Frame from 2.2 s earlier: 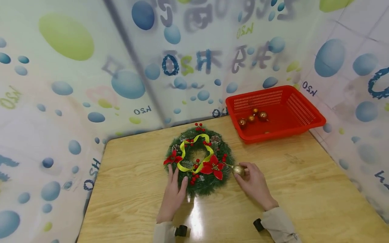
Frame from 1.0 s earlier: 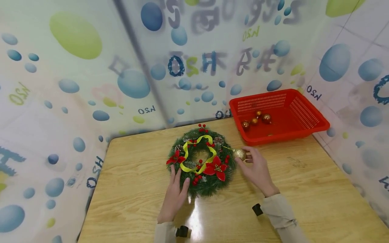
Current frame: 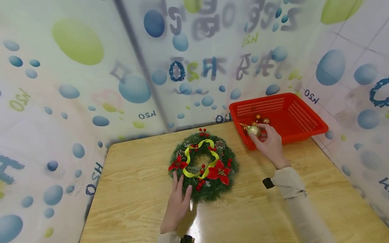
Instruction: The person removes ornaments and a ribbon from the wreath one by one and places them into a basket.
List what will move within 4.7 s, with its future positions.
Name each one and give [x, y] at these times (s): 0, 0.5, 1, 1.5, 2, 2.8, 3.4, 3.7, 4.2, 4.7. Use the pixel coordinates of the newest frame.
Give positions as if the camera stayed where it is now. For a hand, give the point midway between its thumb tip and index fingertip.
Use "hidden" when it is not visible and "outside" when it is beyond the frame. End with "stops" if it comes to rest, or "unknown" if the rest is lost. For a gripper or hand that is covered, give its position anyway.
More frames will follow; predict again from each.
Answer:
pale gold glitter ball ornament: [254, 132] [266, 121] [276, 117] [251, 138] stops
right hand: [250, 130] [262, 120] [273, 115] [279, 114] [270, 131] [242, 150] [224, 169] [224, 170] [224, 177] [223, 178]

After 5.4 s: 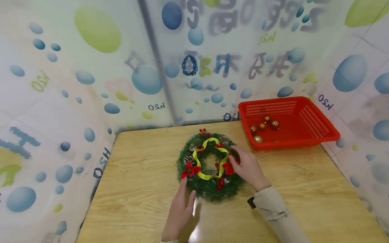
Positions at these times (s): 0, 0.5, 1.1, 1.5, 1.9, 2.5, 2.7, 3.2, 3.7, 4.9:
yellow ribbon: [210, 158] [210, 158] [210, 158] [209, 158] [207, 159] [204, 159] [202, 163] [202, 164] [202, 164] [208, 162]
right hand: [226, 152] [222, 151] [220, 153] [221, 152] [215, 149] [206, 154] [201, 162] [199, 172] [200, 178] [205, 160]

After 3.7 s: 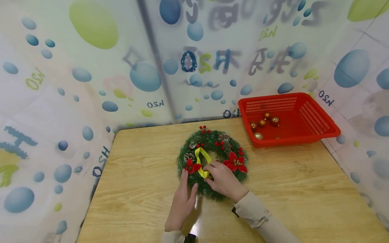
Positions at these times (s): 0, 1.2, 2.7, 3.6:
yellow ribbon: [202, 162] [209, 160] [264, 107] [279, 129]
right hand: [200, 176] [205, 158] [265, 96] [293, 100]

